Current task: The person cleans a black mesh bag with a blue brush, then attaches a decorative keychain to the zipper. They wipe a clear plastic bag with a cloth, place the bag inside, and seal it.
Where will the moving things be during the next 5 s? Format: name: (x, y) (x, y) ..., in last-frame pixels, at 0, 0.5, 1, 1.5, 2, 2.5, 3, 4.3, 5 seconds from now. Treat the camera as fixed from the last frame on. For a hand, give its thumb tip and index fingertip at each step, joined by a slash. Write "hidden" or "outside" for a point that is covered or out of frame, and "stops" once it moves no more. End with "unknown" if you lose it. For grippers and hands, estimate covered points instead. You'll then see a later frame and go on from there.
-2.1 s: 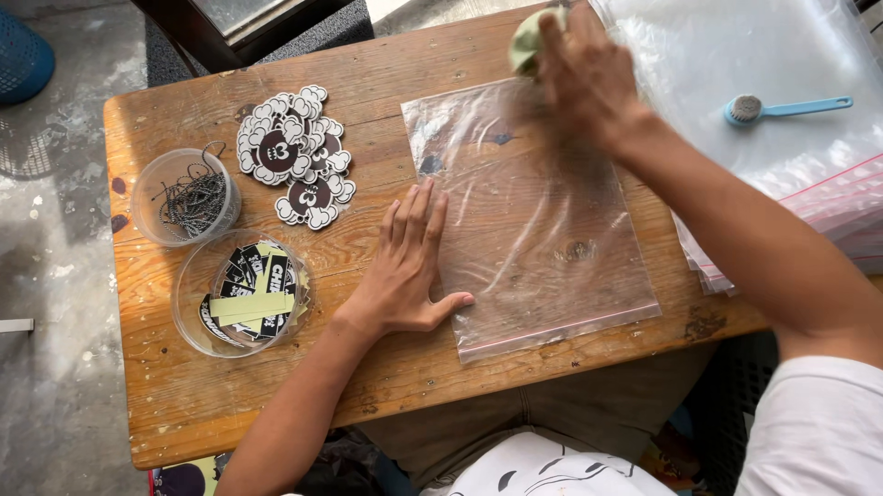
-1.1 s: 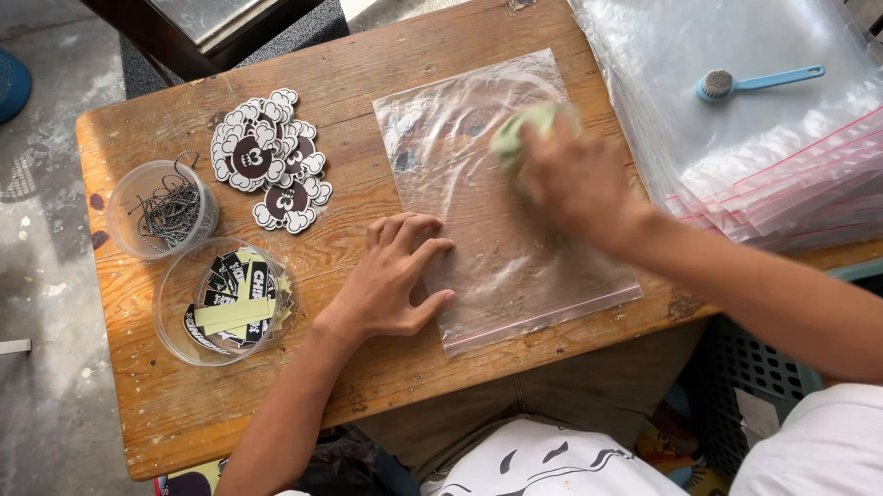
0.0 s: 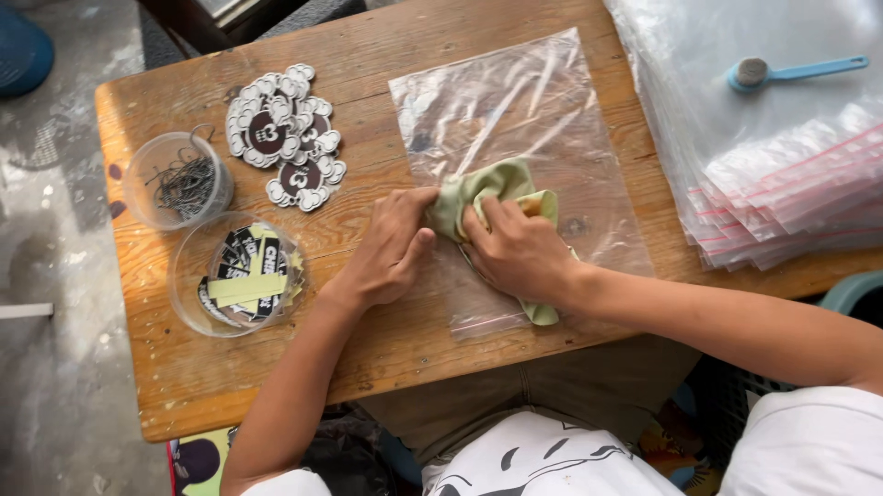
light green cloth: (499, 209) (437, 266) (453, 286) (448, 222) (412, 84) (470, 231) (525, 52) (495, 254) (474, 172)
left hand: (427, 233)/(443, 195) (390, 209)/(425, 170) (410, 209)/(410, 158) (457, 304)/(409, 169) (466, 299)/(416, 177) (466, 300)/(420, 176) (462, 297)/(445, 189) (462, 309)/(441, 185) (423, 256)/(412, 165)
right hand: (466, 242)/(467, 210) (470, 282)/(434, 267) (454, 317)/(435, 317) (452, 245)/(424, 221) (402, 90)/(389, 70) (449, 254)/(439, 234) (524, 49)/(526, 25) (500, 272)/(482, 239) (504, 190)/(471, 155)

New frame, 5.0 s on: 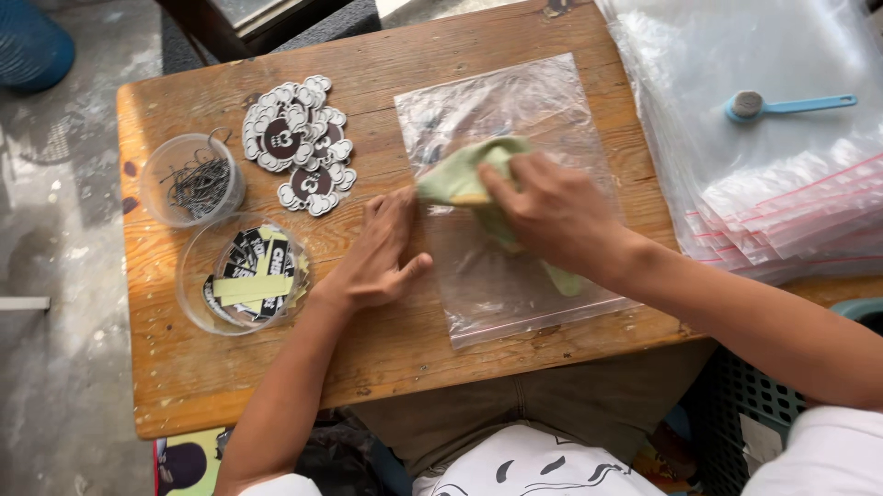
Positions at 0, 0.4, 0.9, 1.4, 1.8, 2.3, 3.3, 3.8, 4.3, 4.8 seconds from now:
light green cloth: (486, 186) (458, 304) (480, 225) (445, 91) (645, 187) (694, 210) (692, 190) (518, 214) (440, 234) (469, 321)
clear plastic zip bag: (510, 200) (514, 197) (518, 199) (514, 197) (522, 192) (549, 179) (531, 208) (532, 207) (526, 205) (527, 202)
left hand: (433, 265)/(425, 177) (427, 245)/(428, 170) (462, 308)/(411, 184) (455, 284)/(452, 214) (463, 252)/(475, 243) (461, 156)/(475, 175) (464, 219)/(463, 172) (438, 213)/(446, 180) (428, 236)/(433, 178) (436, 222)/(438, 184)
right hand: (514, 205)/(484, 170) (456, 336)/(425, 330) (455, 249)/(431, 226) (431, 84)/(438, 80) (645, 159)/(624, 142) (690, 184)/(664, 160) (709, 149)/(693, 149) (524, 200)/(518, 195) (444, 259)/(421, 211) (484, 337)/(459, 315)

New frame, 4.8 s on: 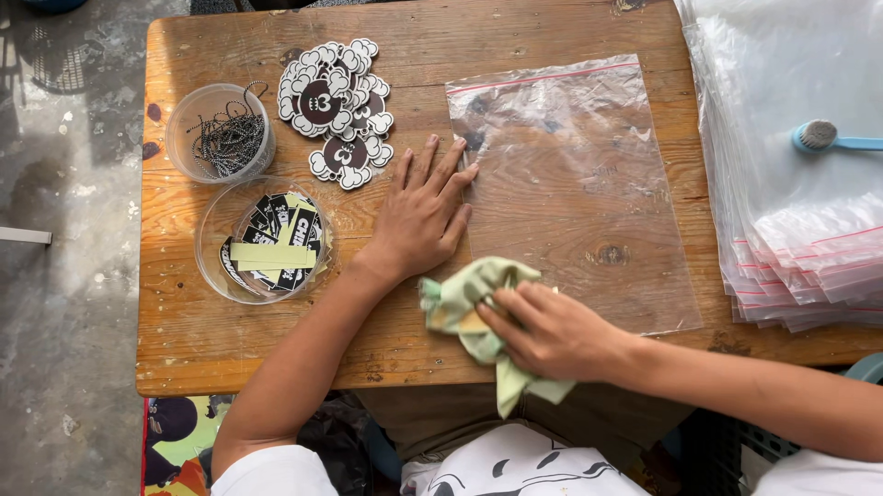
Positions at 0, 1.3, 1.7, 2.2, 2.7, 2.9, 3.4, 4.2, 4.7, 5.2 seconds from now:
light green cloth: (490, 320) (505, 128) (491, 203) (607, 60) (506, 209) (586, 105) (507, 225) (548, 251) (648, 252) (649, 293)
left hand: (467, 212)/(475, 172) (491, 279)/(455, 162) (493, 291)/(453, 164) (495, 287)/(478, 173) (489, 293)/(486, 189) (489, 293)/(485, 187) (497, 305)/(493, 201) (498, 318)/(501, 206) (498, 328)/(506, 208) (496, 331)/(507, 208)
right hand: (503, 337)/(480, 312) (512, 119)/(511, 96) (486, 214)/(485, 190) (626, 48)/(630, 40) (519, 216)/(507, 199) (601, 114)/(601, 101) (527, 235)/(520, 220) (564, 270)/(558, 248) (663, 276)/(656, 246) (661, 307)/(659, 286)

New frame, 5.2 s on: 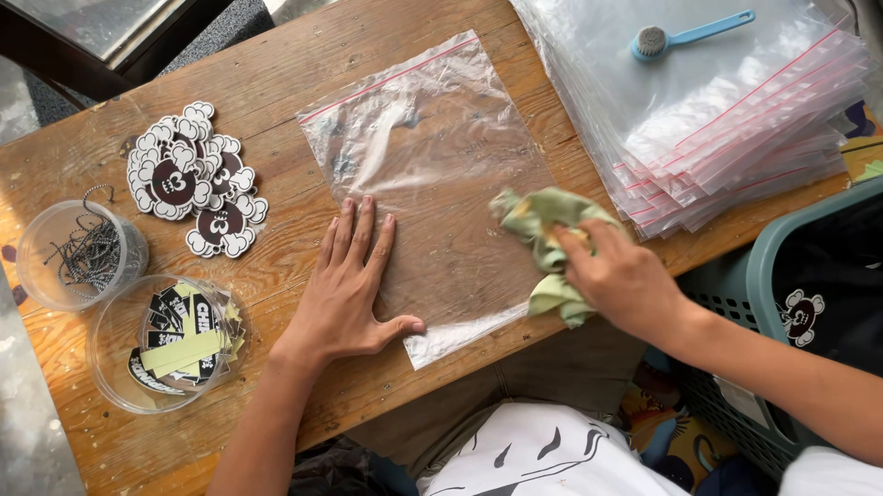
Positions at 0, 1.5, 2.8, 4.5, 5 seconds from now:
light green cloth: (556, 245) (439, 358) (408, 173) (704, 17) outside
left hand: (428, 336)/(392, 217) (362, 248)/(349, 195) (412, 295)/(352, 204) (399, 275)/(402, 219) (397, 258)/(399, 234)
right hand: (569, 255)/(562, 235) (442, 356)/(426, 359) (397, 178)/(395, 159) outside (592, 18)/outside

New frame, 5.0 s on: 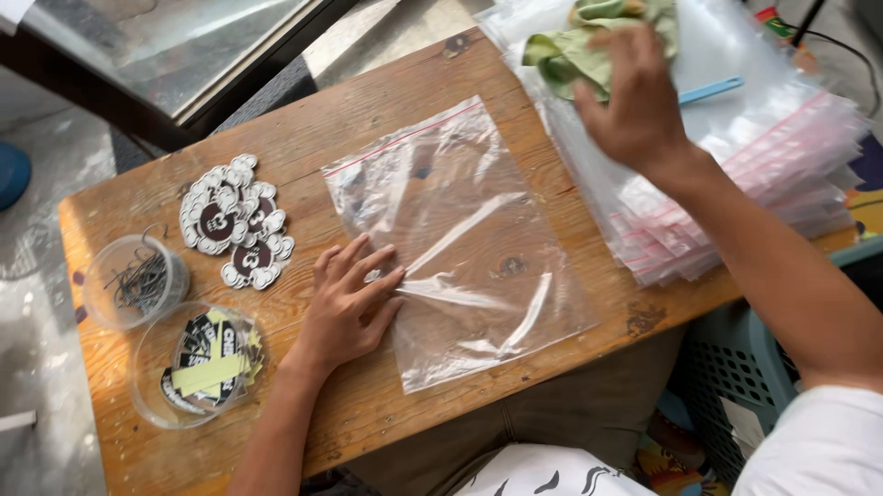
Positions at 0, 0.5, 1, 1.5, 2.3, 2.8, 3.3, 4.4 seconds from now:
clear plastic zip bag: (453, 245) (449, 288) (437, 224) (451, 211) (431, 205) (430, 197) (445, 197) (424, 165)
left hand: (401, 298)/(403, 276) (336, 269)/(353, 280) (295, 276)/(336, 234) (376, 280)/(354, 262) (419, 317)/(416, 316) (397, 318)/(399, 298) (433, 341)/(397, 315) (773, 352)/(790, 311)
right hand: (581, 90)/(591, 55) (525, 282)/(484, 260) (527, 221)/(527, 227) (519, 210)/(541, 188) (493, 291)/(486, 278) (510, 260)/(498, 248) (535, 300)/(525, 250) outside

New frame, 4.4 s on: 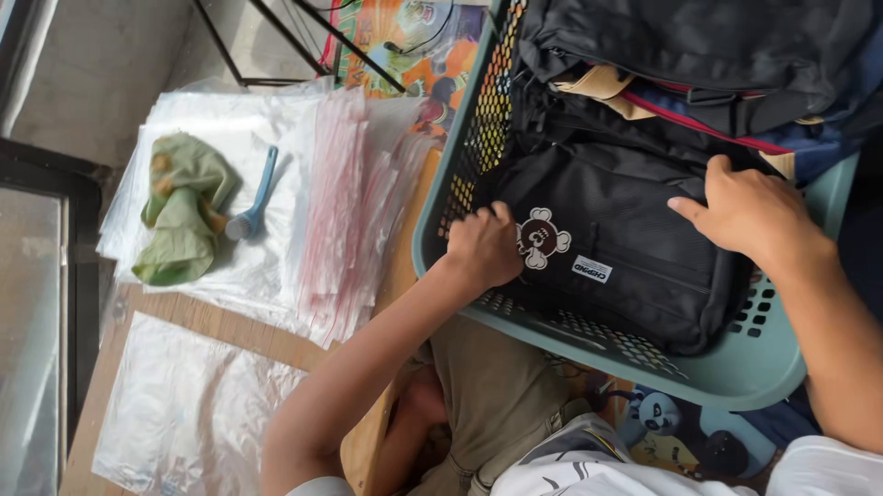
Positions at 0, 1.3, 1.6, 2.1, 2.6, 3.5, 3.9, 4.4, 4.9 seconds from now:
clear plastic zip bag: (193, 411) (193, 411) (193, 411) (193, 411) (193, 411) (206, 404) (166, 404) (148, 432) (151, 424)
black mesh pouch with keychain: (618, 248) (258, 456) (237, 481) outside outside (280, 425) (307, 463) (291, 439) (271, 465)
left hand: (511, 249)/(494, 209) (161, 491)/(163, 469) outside/(170, 481) outside outside outside (176, 493)/outside outside (201, 495)/outside
right hand: (676, 198)/(726, 188) (302, 399)/(277, 362) (200, 437)/(218, 417) (183, 487)/(111, 446) outside (246, 415)/(238, 375) (280, 445)/(262, 414) (256, 430)/(249, 385) (205, 410)/(214, 357)

